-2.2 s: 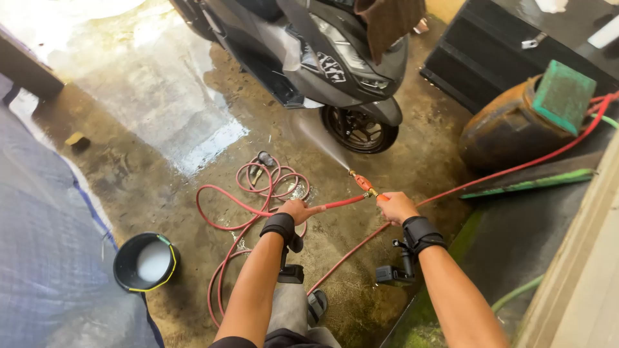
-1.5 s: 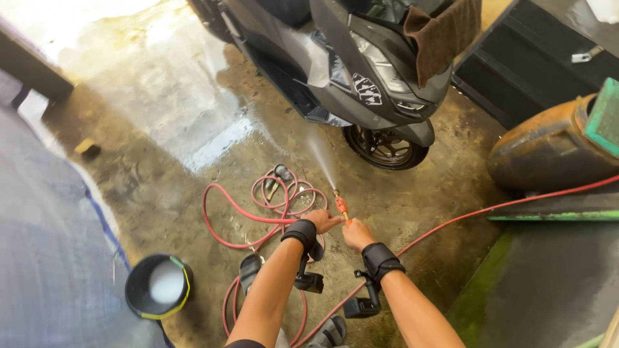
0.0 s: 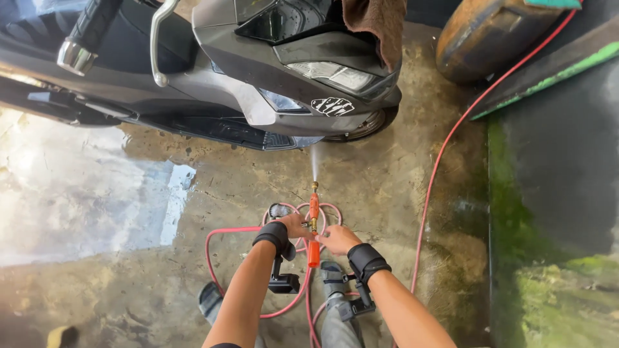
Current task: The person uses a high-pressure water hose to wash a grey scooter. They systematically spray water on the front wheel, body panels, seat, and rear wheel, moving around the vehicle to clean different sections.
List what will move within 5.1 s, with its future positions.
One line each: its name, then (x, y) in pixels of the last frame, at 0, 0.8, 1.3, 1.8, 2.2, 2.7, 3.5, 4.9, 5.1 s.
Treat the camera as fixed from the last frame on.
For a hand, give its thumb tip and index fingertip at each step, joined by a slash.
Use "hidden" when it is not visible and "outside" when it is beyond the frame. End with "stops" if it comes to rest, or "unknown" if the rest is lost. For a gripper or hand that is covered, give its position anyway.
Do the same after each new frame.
orange spray gun: (314, 220) (268, 253) (274, 246) (269, 254) (251, 249) (244, 245) (252, 245) (287, 281) (287, 286)
long red hose: (253, 229) (214, 243) (229, 237) (227, 239) (207, 235) (200, 231) (214, 225) (286, 296) (286, 302)
white-bristled scrub brush: (280, 212) (280, 212) (280, 212) (280, 212) (257, 278) (249, 276) (287, 274) outside outside
left hand: (313, 240)/(304, 223) (260, 274)/(261, 248) (273, 261)/(268, 242) (268, 266)/(264, 249) (249, 262)/(245, 245) (242, 260)/(238, 244) (249, 257)/(248, 242) (278, 288)/(285, 269) (279, 294)/(288, 275)
right hand: (316, 238)/(326, 243) (302, 274)/(307, 273) (303, 276)/(306, 273) (291, 275)/(299, 264) (270, 271)/(283, 270) (259, 270)/(271, 269) (292, 260)/(302, 260) outside outside

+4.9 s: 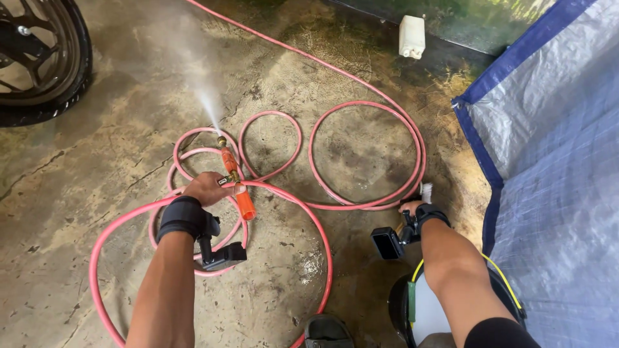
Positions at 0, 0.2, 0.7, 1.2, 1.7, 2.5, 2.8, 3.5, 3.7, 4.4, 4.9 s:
orange spray gun: (235, 176) (244, 179) (260, 172) (248, 150) (226, 58) outside outside outside outside outside outside
long red hose: (261, 186) (270, 188) (285, 200) (132, 186) (54, 161) outside outside outside outside outside outside
white-bristled scrub brush: (423, 195) (427, 205) (413, 201) outside stops
left hand: (240, 190)/(219, 181) (251, 190)/(231, 180) (268, 187)/(251, 179) (257, 170)/(241, 160) (237, 88)/(223, 105) outside outside outside outside outside outside
right hand: (395, 203)/(399, 206) (392, 208)/(398, 211) (384, 209)/(392, 210) (264, 153)/(273, 150) (233, 80)/(226, 49) outside outside outside outside outside outside

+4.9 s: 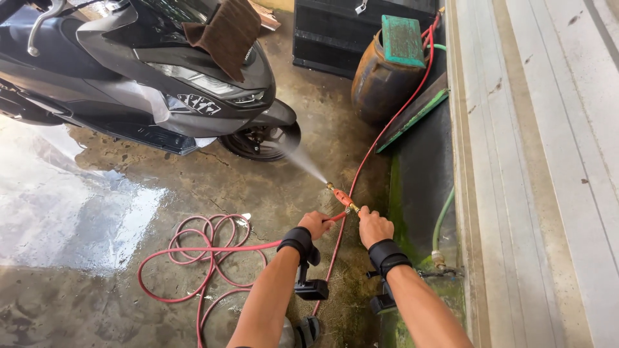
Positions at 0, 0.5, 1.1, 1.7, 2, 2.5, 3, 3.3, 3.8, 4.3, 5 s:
orange spray gun: (347, 201) (327, 194) (314, 156) (326, 96) (327, 59) (326, 21) (320, 1) outside outside outside outside
long red hose: (271, 245) (254, 230) (240, 192) (243, 139) (243, 113) (241, 98) (240, 97) (239, 96) (234, 96) (271, 23) (238, 43)
left hand: (333, 223)/(332, 224) (311, 214)/(309, 217) (298, 178)/(297, 181) (294, 122)/(293, 127) (297, 89)/(296, 94) (297, 53)/(294, 61) (292, 38)/(289, 46) (290, 35)/(287, 44) (286, 29)/(284, 37) (270, 27)/(268, 34) (236, 49)/(234, 56)
right hand: (359, 216)/(367, 215) (334, 210)/(344, 214) (323, 173)/(327, 180) (339, 105)/(345, 110) (346, 75)/(349, 70) (344, 33)/(344, 29) (339, 12)/(336, 3) (336, 12)/(335, 3) (333, 6)/outside outside (281, 15)/(277, 2)

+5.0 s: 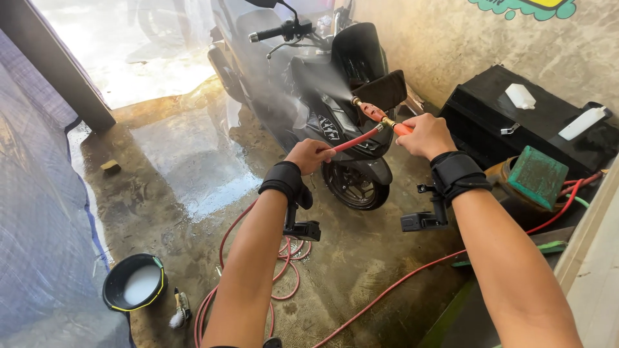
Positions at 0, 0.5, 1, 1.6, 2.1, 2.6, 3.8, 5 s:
orange spray gun: (380, 118) (392, 176) (439, 211) (464, 289) (490, 218) (518, 151) (401, 91) (368, 104)
long red hose: (340, 147) (352, 191) (392, 228) (330, 290) (372, 221) (413, 185) (392, 138) (398, 127)
left hand: (334, 153)/(331, 156) (345, 196)/(338, 199) (387, 233)/(382, 234) (407, 289)/(403, 292) (437, 222)/(434, 223) (472, 174)/(469, 176) (396, 141)/(392, 150) (403, 125)/(411, 137)
right hand: (398, 143)/(402, 128) (407, 191)/(410, 190) (457, 234)/(460, 224) (477, 297)/(487, 306) (498, 224)/(506, 229) (525, 157)/(530, 159) (408, 86)/(406, 86) (370, 95)/(364, 93)

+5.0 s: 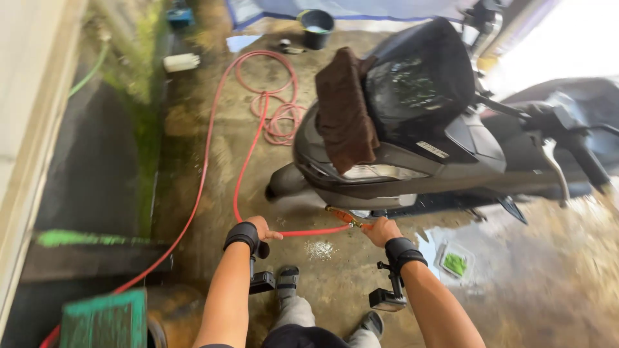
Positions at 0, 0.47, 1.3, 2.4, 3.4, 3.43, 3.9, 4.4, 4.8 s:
orange spray gun: (348, 219) (352, 234) (419, 276) (547, 318) outside outside (503, 308) (409, 322) (480, 325)
long red hose: (285, 234) (305, 302) (391, 342) outside (540, 289) (536, 289) (426, 346) outside outside
left hand: (282, 239)/(258, 239) (306, 311)/(287, 330) outside outside (546, 302)/(507, 311) (542, 302)/(503, 311) outside outside outside
right hand: (361, 228)/(375, 231) (369, 244)/(380, 239) (440, 291)/(445, 280) (580, 340)/(556, 315) outside outside (527, 328)/(509, 306) (433, 347)/(421, 326) (512, 342)/(497, 335)

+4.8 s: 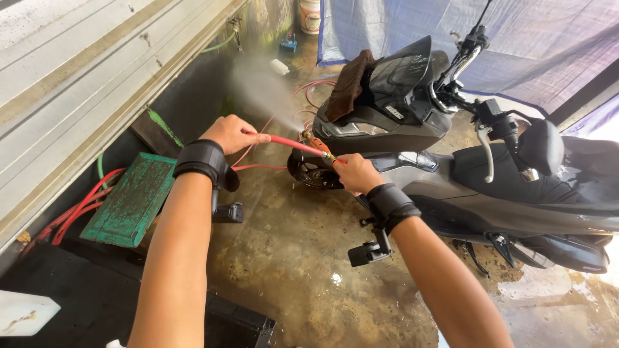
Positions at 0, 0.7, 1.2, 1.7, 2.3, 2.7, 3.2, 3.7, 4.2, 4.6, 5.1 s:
orange spray gun: (324, 152) (486, 207) (564, 264) (574, 263) (497, 219) (450, 205) (486, 221) outside outside outside outside
long red hose: (273, 138) (433, 180) (519, 272) (482, 266) (377, 221) (348, 191) (366, 216) outside outside outside outside
left hand: (269, 140)/(256, 141) (436, 186)/(388, 191) (529, 285)/(470, 296) (487, 287)/(453, 285) (367, 228)/(358, 224) (341, 197)/(330, 197) (367, 232)/(338, 242) outside outside outside outside
right hand: (338, 168)/(337, 172) (512, 209)/(511, 220) (597, 266)/(595, 275) (603, 273)/(587, 271) (515, 228)/(507, 227) (468, 212)/(458, 210) (510, 224)/(501, 230) outside outside outside outside

